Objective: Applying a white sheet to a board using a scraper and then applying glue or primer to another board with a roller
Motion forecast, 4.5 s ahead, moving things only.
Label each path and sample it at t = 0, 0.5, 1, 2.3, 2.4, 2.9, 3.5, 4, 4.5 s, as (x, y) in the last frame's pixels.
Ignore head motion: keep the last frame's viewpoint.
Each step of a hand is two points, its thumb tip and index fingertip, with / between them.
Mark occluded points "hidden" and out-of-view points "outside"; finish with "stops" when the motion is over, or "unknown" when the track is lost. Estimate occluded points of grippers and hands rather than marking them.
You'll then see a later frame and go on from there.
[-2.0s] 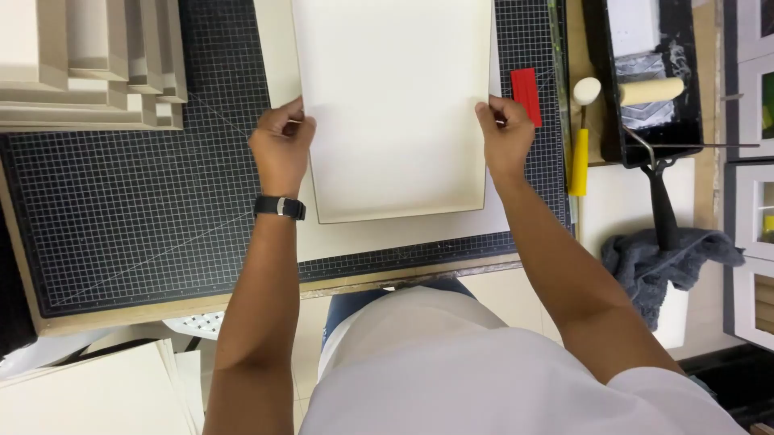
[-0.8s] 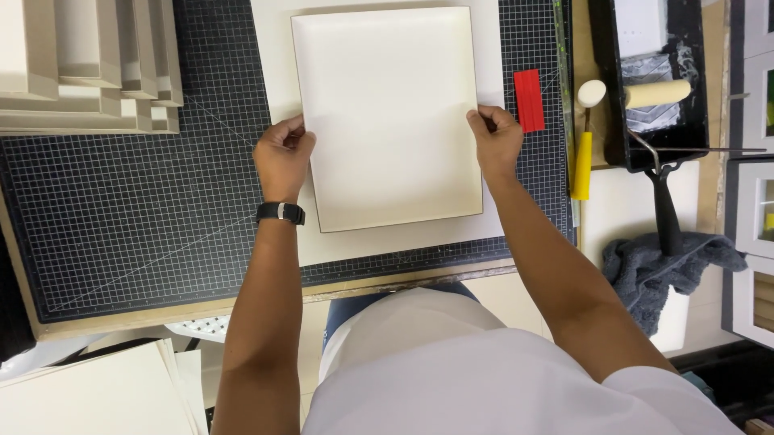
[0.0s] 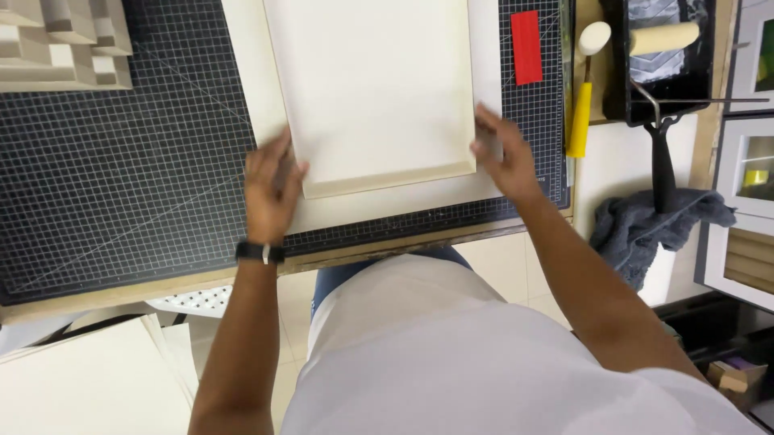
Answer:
shallow white box tray: (375, 79) (374, 79) (373, 79) (373, 61) (373, 62) (373, 62) (373, 62) (373, 62) (369, 70)
left hand: (301, 161)/(288, 130) (329, 196)/(298, 160) (328, 194)/(299, 162) (296, 131)/(285, 119) (301, 123)/(273, 100) (366, 60)/outside (373, 137)/(364, 69) (313, 135)/(305, 100) (255, 95)/(264, 101)
right hand: (474, 142)/(480, 107) (470, 174)/(479, 146) (472, 173)/(480, 148) (469, 123)/(473, 121) (477, 107)/(481, 92) (426, 22)/outside (422, 145)/(417, 80) (418, 173)/(407, 108) (293, 135)/(299, 114)

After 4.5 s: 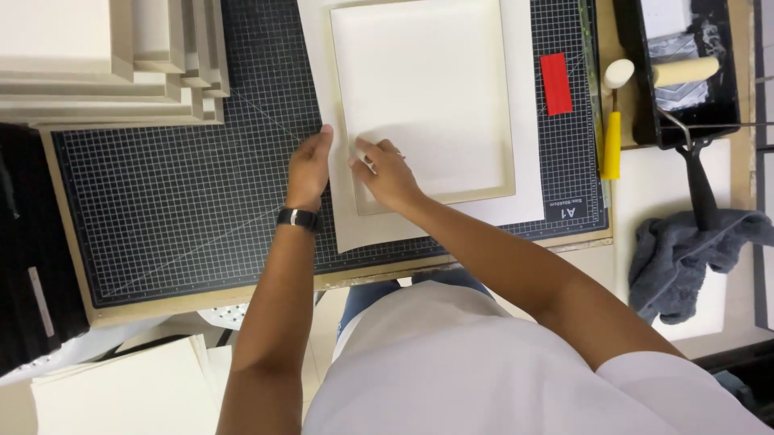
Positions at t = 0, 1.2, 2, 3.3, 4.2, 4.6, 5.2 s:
large white paper sheet: (429, 221) (408, 87) (411, 81) stops
red plastic scraper: (556, 83) (556, 83) (503, 98) outside outside outside outside
left hand: (327, 126)/(330, 133) (468, 146)/(466, 103) (526, 196)/(528, 160) (421, 10)/outside (409, 8)/outside (393, 33)/outside (377, 49)/(332, 11)
right hand: (353, 160)/(357, 144) (569, 96)/(573, 79) (510, 113)/(507, 88) outside outside outside outside

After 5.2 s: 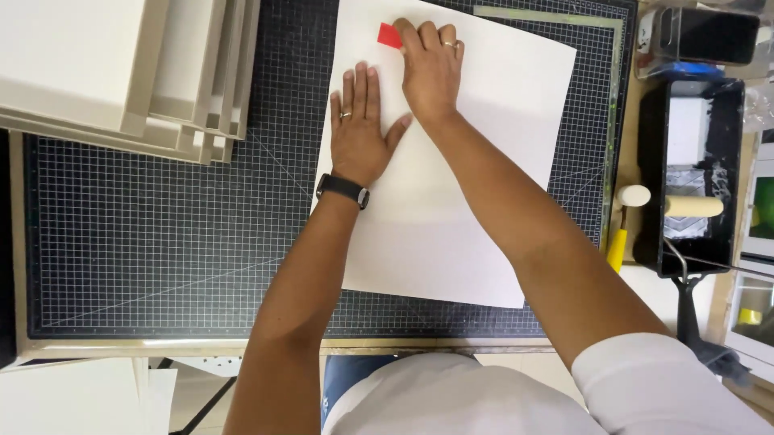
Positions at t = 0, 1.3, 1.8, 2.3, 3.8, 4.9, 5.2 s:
red plastic scraper: (391, 36) (349, 203) (343, 232) (374, 65) (435, 84) (498, 131) (514, 143)
left hand: (409, 117)/(371, 70) (335, 157)/(331, 123) (333, 152)/(328, 118) (331, 160)/(332, 126) (331, 158)/(336, 131) (514, 226)/(515, 187) (539, 259)/(538, 218)
right hand: (415, 47)/(398, 25) (373, 213)/(354, 197) (359, 236)/(346, 224) (401, 82)/(385, 56) (460, 104)/(450, 75) unknown

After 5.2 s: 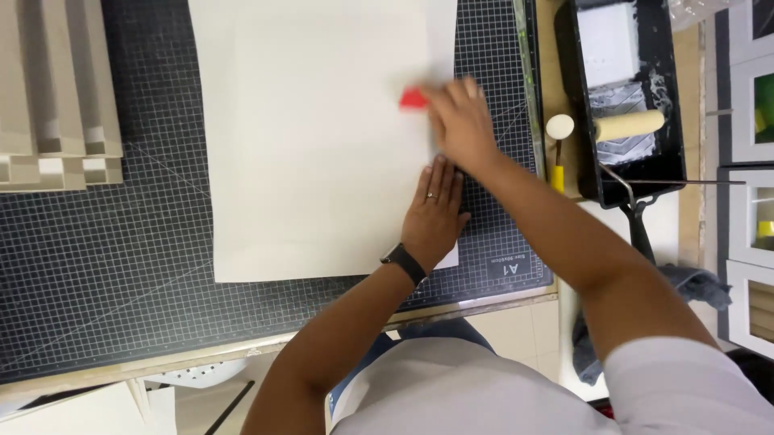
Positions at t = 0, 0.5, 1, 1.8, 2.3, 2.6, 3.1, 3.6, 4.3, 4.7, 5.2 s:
red plastic scraper: (414, 99) (409, 37) (407, 110) (405, 216) (401, 245) (261, 252) (354, 234) (352, 262) (347, 243) (414, 254) (408, 248)
left hand: (471, 217)/(462, 174) (476, 217)/(468, 176) (471, 218)/(461, 177) (405, 274)/(391, 242) (409, 285)/(385, 253) stops
right hand: (437, 105)/(421, 86) (427, 48)/(412, 25) unknown

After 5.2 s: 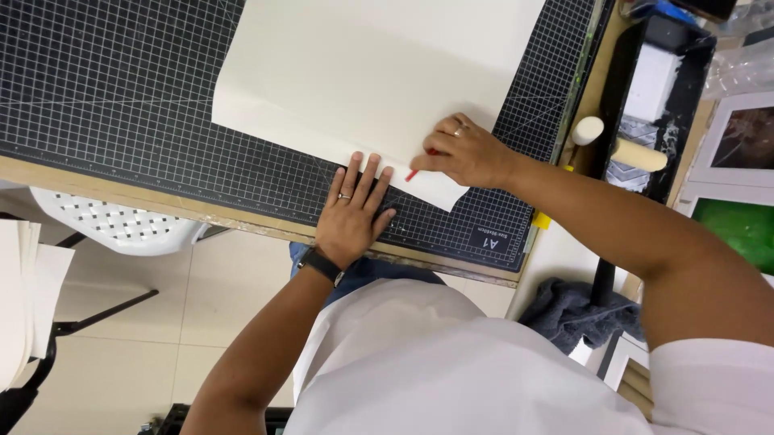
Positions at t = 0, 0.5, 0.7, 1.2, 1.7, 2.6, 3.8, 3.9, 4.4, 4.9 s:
red plastic scraper: (414, 173) (445, 184) (437, 181) (421, 170) (243, 105) (466, 103) (387, 101) (414, 27) outside outside
left hand: (395, 212)/(392, 170) (395, 212)/(391, 170) (396, 212)/(391, 170) (395, 207)/(389, 165) (393, 209)/(386, 168) (469, 221)/(472, 174) (368, 111)/(372, 70) (357, 93)/(347, 37) (337, 32)/outside (288, 14)/outside
right hand: (434, 159)/(415, 166) (458, 173)/(446, 175) (453, 168)/(438, 172) (436, 153)/(422, 160) (263, 81)/(251, 96) (469, 117)/(468, 92) (420, 94)/(400, 76) (437, 43)/(418, 23) (422, 16)/outside outside

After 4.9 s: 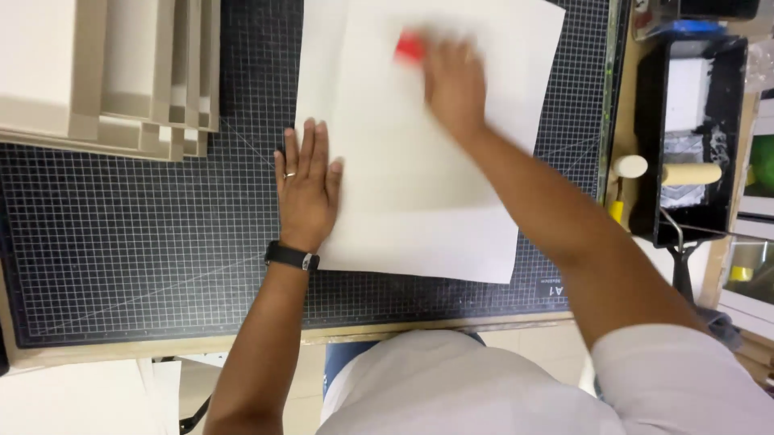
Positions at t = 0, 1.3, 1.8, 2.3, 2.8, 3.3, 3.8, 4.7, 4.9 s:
red plastic scraper: (410, 48) (426, 103) (351, 142) (346, 73) (338, 119) (365, 104) (357, 187) (335, 251) (337, 208)
left hand: (337, 166)/(321, 129) (318, 218)/(326, 188) (325, 207)/(328, 181) (323, 208)/(326, 180) (323, 209)/(326, 180) (325, 206)/(330, 178) (324, 207)/(328, 177) (318, 204)/(316, 181) (318, 206)/(317, 182)
right hand: (424, 83)/(418, 61) (429, 126)/(432, 105) (372, 148)/(355, 128) (372, 90)/(355, 67) (363, 112)/(342, 97) (377, 130)/(368, 112) (374, 185)/(359, 172) (364, 234)/(335, 226) (362, 222)/(332, 216)

